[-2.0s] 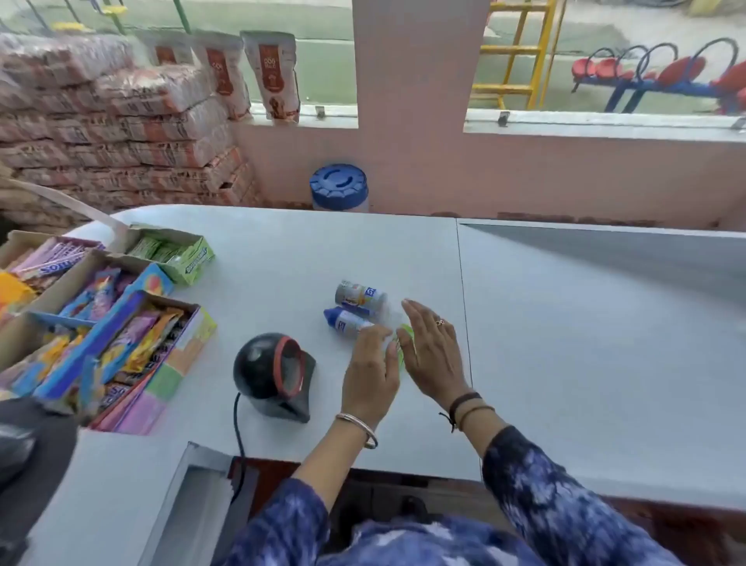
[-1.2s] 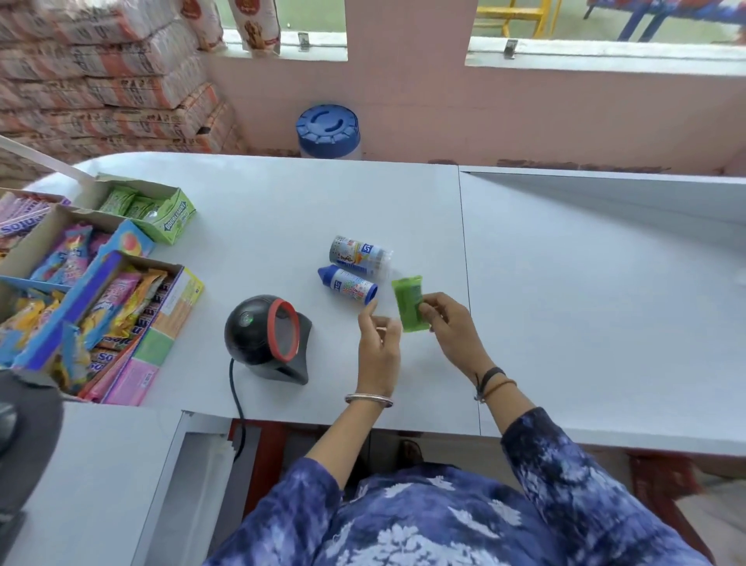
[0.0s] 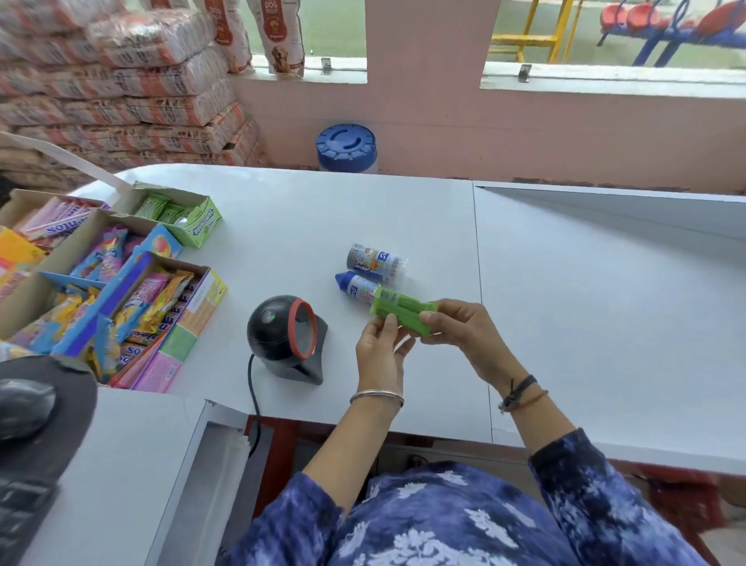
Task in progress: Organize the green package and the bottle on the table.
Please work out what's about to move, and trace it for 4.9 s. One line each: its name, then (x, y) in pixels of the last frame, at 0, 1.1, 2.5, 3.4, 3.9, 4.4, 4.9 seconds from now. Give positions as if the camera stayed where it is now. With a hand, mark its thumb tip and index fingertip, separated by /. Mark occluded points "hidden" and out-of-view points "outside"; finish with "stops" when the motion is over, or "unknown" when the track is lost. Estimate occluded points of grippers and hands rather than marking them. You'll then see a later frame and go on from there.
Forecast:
small green packet: (403, 312) (427, 276) (437, 274) stops
small bottle with pointed blue cap: (360, 287) (356, 282) (330, 306) (415, 225) stops
clear container with blue label: (377, 263) (377, 263) (377, 263) (383, 258) (404, 271) (364, 295) (337, 303)
left hand: (393, 315)/(398, 307) (381, 289)/(348, 285) (331, 335)/(328, 318) (383, 267)/(366, 269) (404, 283)/(399, 291) (359, 311)/(358, 309) (333, 333)/(343, 319)
right hand: (422, 317)/(414, 315) (441, 307)/(435, 295) (318, 309)/(331, 277) (407, 231)/(421, 210) (417, 250)/(397, 245) (367, 284)/(375, 272) (326, 305)/(349, 273)

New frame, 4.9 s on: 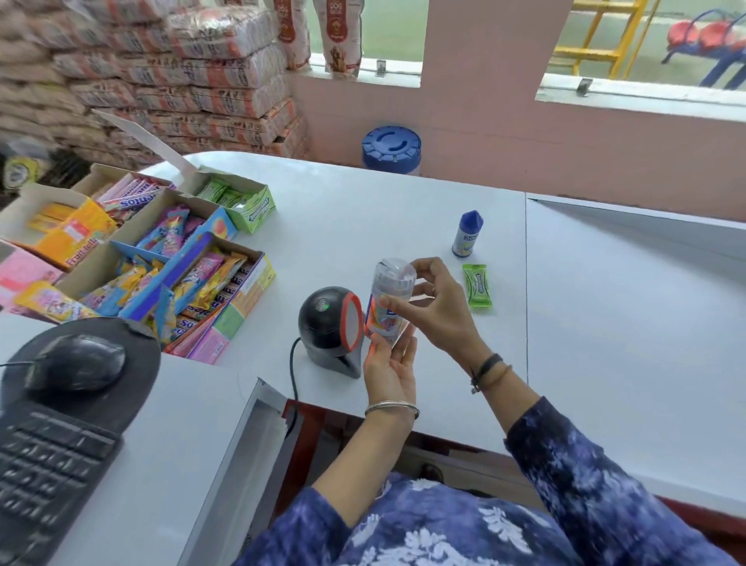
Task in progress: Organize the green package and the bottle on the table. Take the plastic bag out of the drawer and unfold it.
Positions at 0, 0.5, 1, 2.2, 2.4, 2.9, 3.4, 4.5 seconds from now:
clear container with blue label: (389, 300) (466, 266) (472, 263) stops
white plastic bag with red logo: hidden hidden hidden outside outside (412, 511) (519, 60) (442, 173)
left hand: (382, 329)/(393, 317) (457, 299)/(454, 276) (417, 382)/(419, 360) outside outside (413, 378)/(401, 403) (467, 26)/(394, 41) (414, 162)/(419, 164)
right hand: (381, 300)/(406, 272) (457, 270)/(476, 244) (433, 383)/(431, 347) outside outside (490, 420)/(493, 418) outside (475, 140)/(472, 144)

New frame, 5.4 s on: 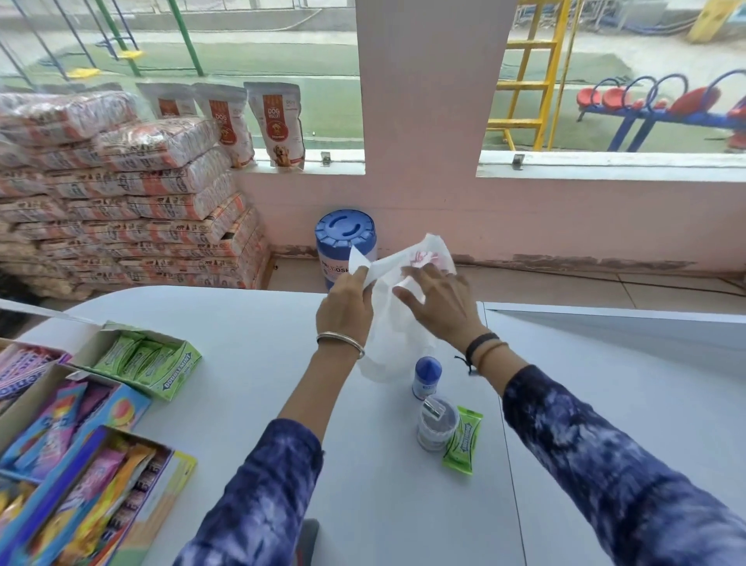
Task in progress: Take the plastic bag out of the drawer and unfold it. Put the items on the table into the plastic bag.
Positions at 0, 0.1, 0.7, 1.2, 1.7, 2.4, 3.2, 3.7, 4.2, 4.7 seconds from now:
small green packet: (463, 440) (463, 440) (463, 440) (463, 440) (463, 440) (463, 440) (463, 440) (465, 444) (421, 364) (387, 349)
small bottle with pointed blue cap: (427, 377) (427, 377) (427, 377) (427, 377) (427, 377) (427, 377) (400, 337) (402, 347) stops
clear container with blue label: (436, 424) (436, 424) (436, 424) (436, 424) (468, 348) (418, 312) (420, 322) (421, 329) stops
white plastic bag with red logo: (396, 309) (403, 304) (414, 290) (437, 309) (417, 314) (401, 321) (400, 329) (406, 347) (409, 354) (402, 354)
left hand: (369, 277)/(365, 267) (356, 283)/(359, 270) (353, 274)/(360, 274) (386, 291)/(393, 290) (370, 291)/(390, 299) (353, 306)/(376, 310) (370, 330)/(382, 347) (372, 339)/(382, 358) (373, 354)/(386, 369) (372, 357)/(385, 371)
right hand: (397, 290)/(407, 274) (424, 290)/(446, 261) (473, 296)/(454, 276) (477, 371)/(489, 371) (448, 370)/(490, 326) (420, 312)/(428, 288) (400, 341)/(407, 322) (456, 415)/(490, 402) (436, 373)/(440, 381) (454, 329)/(480, 315)

